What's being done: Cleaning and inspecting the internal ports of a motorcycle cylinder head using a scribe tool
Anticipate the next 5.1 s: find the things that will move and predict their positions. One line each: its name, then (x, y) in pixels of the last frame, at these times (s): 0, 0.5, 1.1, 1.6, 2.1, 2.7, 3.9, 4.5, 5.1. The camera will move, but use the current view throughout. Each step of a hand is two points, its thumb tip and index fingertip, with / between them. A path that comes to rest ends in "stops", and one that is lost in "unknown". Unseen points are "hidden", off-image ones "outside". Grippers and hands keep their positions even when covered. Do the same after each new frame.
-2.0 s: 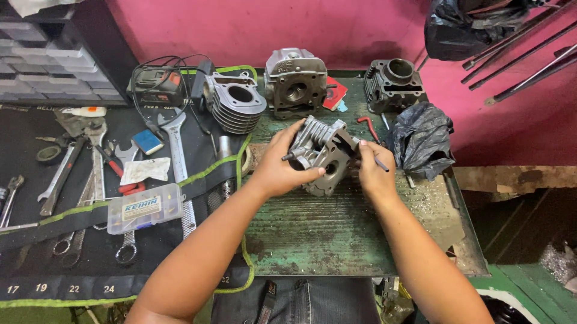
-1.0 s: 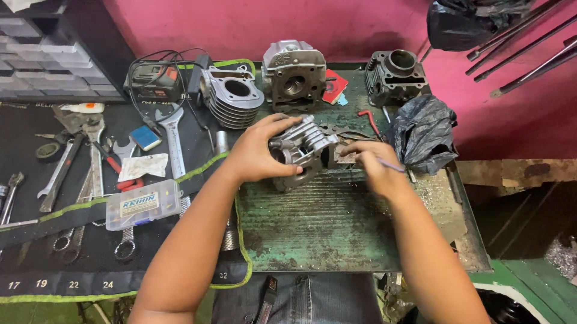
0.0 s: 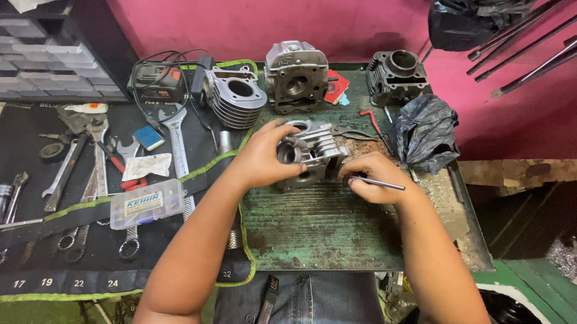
silver finned cylinder head: (309, 153) (310, 150) (313, 143) (315, 142) (312, 142) (315, 143) (312, 142) stops
thin metal scribe tool: (370, 181) (360, 181) (346, 184) (344, 181) (347, 179) (341, 177) (341, 178) (339, 193) (344, 193)
left hand: (304, 171)/(304, 133) (308, 161)/(292, 129) (312, 160)/(301, 126) (315, 160)/(327, 142) (304, 167)/(319, 134) (306, 167)/(321, 135) (308, 167)/(318, 133) stops
right hand: (347, 183)/(339, 182) (343, 179)/(342, 171) (336, 181)/(336, 175) (343, 178)/(334, 174) (336, 179)/(333, 176) (331, 176)/(332, 177) (329, 174)/(334, 177) (330, 189)/(332, 185) (334, 194)/(329, 187)

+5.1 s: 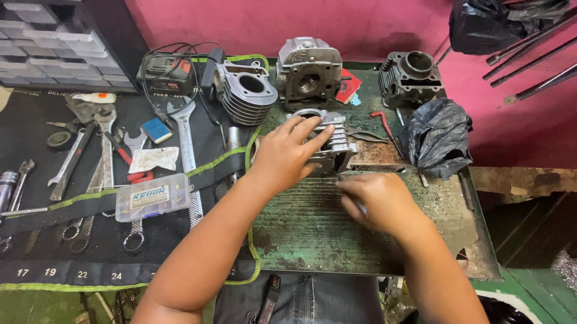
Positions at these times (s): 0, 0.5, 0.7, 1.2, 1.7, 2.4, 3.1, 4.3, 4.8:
thin metal scribe tool: (353, 196) (354, 191) (349, 195) (352, 199) (353, 195) (356, 193) (364, 185) (363, 177) (377, 170)
left hand: (314, 166)/(329, 131) (315, 167)/(329, 133) (316, 166)/(329, 131) (314, 165)/(329, 131) (314, 165)/(329, 132) (316, 164)/(331, 129) (317, 165)/(318, 115) (316, 171)/(302, 105) (320, 164)/(307, 107)
right hand: (343, 197)/(338, 189) (347, 189)/(338, 179) (344, 197)/(339, 189) (344, 203)/(342, 195) (347, 196)/(340, 192) (349, 194)/(340, 190) (353, 178)/(345, 172) (352, 164)/(340, 155) (359, 159)/(354, 154)

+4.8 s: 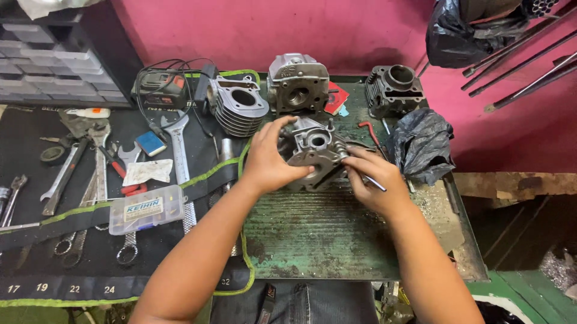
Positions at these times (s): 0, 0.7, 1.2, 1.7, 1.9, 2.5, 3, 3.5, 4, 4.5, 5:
thin metal scribe tool: (363, 176) (358, 177) (354, 184) (363, 200) (359, 207) (338, 205) (335, 206) (343, 195) (346, 189) (351, 182) (354, 181)
left hand: (310, 171)/(296, 118) (311, 171)/(304, 127) (309, 172)/(306, 128) stops
right hand: (347, 166)/(341, 161) (342, 177)/(333, 171) (341, 185)/(335, 178) (347, 201)/(342, 196) (346, 205)/(339, 201) (324, 202)/(320, 198) (320, 199)/(318, 203) (327, 184)/(329, 196) (330, 174)/(337, 192) (328, 171)/(324, 188) (327, 175)/(327, 184)

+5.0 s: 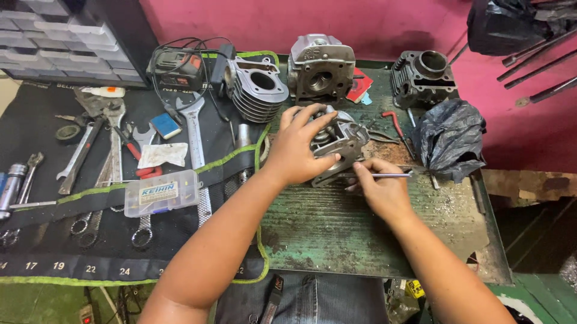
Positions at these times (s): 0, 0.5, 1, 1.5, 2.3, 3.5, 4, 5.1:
thin metal scribe tool: (379, 176) (371, 178) (367, 180) (361, 184) (363, 184) (368, 181) (371, 185) (379, 183)
right hand: (349, 167)/(349, 177) (351, 165)/(352, 178) (347, 166)/(349, 177) (338, 173)/(340, 183) (342, 171)/(342, 185) (341, 176)/(338, 185) (349, 178)/(346, 181) (360, 169)/(357, 177)

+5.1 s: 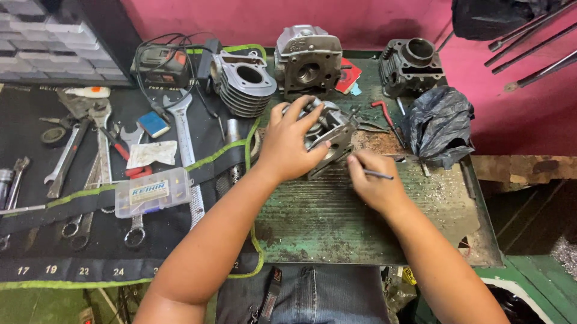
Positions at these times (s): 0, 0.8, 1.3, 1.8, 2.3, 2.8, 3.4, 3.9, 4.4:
right hand: (350, 159)/(347, 167) (351, 155)/(354, 167) (345, 157)/(350, 170) (337, 166)/(344, 179) (363, 148)/(363, 159) (351, 160)/(356, 175) (358, 156)/(361, 168) (353, 168)/(353, 160) (357, 170)/(353, 167)

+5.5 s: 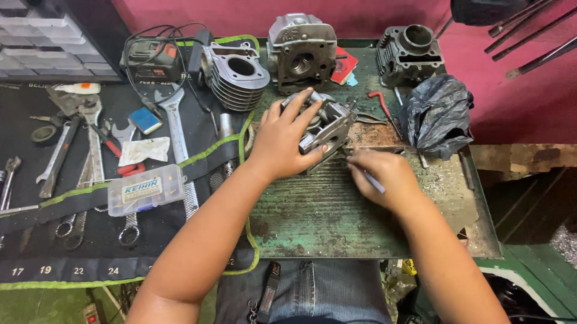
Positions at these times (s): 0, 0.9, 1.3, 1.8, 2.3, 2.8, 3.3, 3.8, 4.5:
thin metal scribe tool: (366, 175) (354, 187) (357, 183) (368, 175) (357, 185) (361, 181) (395, 166) (391, 152) (410, 158)
left hand: (324, 151)/(320, 103) (321, 157)/(330, 117) (324, 155)/(331, 116) (326, 152)/(325, 125) (326, 153)/(325, 125) (326, 153)/(325, 126) (324, 154)/(324, 126) (322, 145)/(315, 129) (296, 109)/(296, 107)
right hand: (351, 169)/(348, 165) (341, 183)/(337, 180) (344, 181)/(340, 178) (354, 172)/(354, 167) (340, 182)/(338, 179) (351, 179)/(351, 179) (408, 144)/(370, 149) (415, 137)/(380, 147) (399, 152)/(388, 141)

